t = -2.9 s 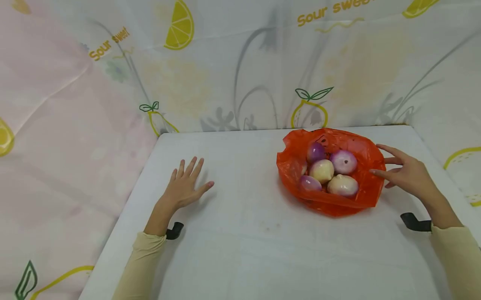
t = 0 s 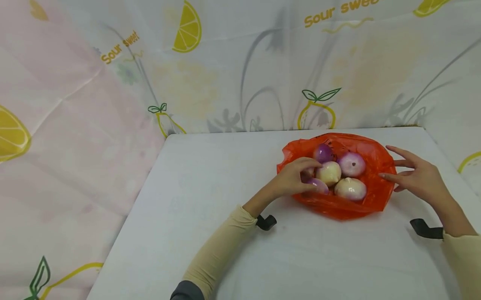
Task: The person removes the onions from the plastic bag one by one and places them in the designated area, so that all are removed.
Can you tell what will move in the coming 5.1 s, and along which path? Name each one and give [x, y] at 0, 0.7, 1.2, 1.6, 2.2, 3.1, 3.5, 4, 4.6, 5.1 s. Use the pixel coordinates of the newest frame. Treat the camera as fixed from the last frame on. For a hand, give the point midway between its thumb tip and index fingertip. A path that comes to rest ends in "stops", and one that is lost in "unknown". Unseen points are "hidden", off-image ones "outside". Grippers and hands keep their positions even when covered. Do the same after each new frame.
purple onion: [318, 187] [315, 189] [314, 190] [314, 189] [305, 180] [246, 165] [243, 163] [240, 160] stops
left hand: [318, 178] [315, 189] [314, 192] [314, 191] [304, 181] [245, 164] [241, 162] [237, 157] [232, 154] [239, 150]

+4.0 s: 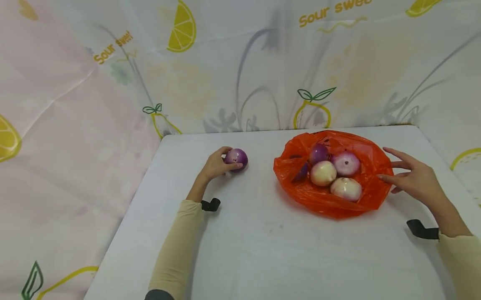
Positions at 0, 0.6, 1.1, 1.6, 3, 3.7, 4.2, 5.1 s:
left hand: [233, 158] [228, 154] [236, 150] [264, 157] [320, 172] [323, 168] [324, 169] [324, 172]

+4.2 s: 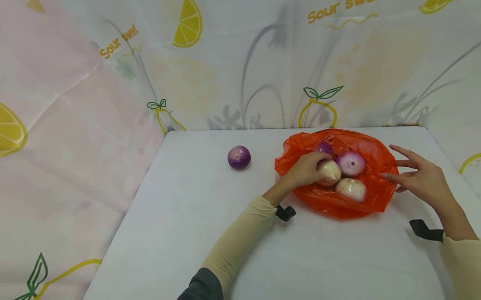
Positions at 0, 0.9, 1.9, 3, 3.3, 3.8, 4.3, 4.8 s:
pale yellow onion: [328, 172] [329, 173] [288, 158] [215, 151] [214, 154] stops
left hand: [329, 169] [328, 172] [283, 156] [206, 147] [206, 152] [204, 151] [214, 144] [255, 150]

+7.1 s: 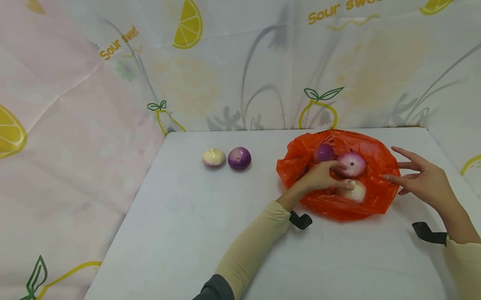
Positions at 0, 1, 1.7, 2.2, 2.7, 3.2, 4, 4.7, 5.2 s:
pinkish white onion: [352, 191] [347, 187] [336, 168] [302, 160] [258, 155] [215, 149] [190, 154] stops
left hand: [347, 179] [345, 184] [331, 168] [296, 159] [253, 155] [208, 149] [182, 153] [183, 150] [207, 145]

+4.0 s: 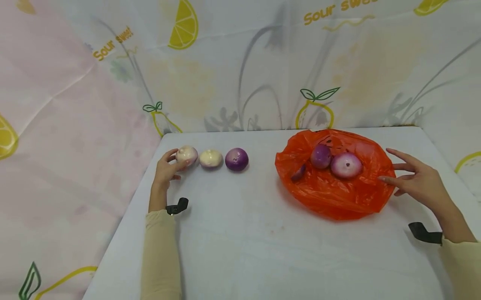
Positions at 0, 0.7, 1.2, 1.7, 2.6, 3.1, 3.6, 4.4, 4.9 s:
left hand: [178, 155] [180, 152] [204, 147] [235, 145] [290, 152] [314, 161] [325, 167] [307, 165] [299, 163]

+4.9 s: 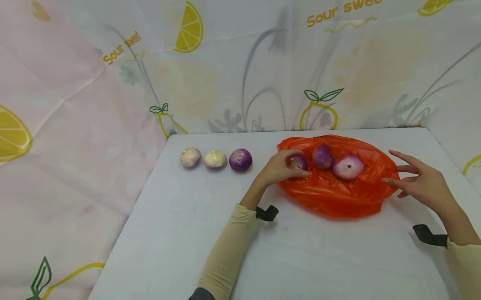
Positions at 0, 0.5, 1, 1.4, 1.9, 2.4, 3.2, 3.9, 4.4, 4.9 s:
purple onion: [298, 164] [297, 163] [297, 165] [298, 165] [298, 163] [299, 163] [294, 162] [258, 169] [240, 179] [237, 181]
left hand: [303, 164] [298, 161] [296, 162] [295, 163] [295, 163] [296, 162] [290, 161] [254, 169] [236, 178] [232, 180]

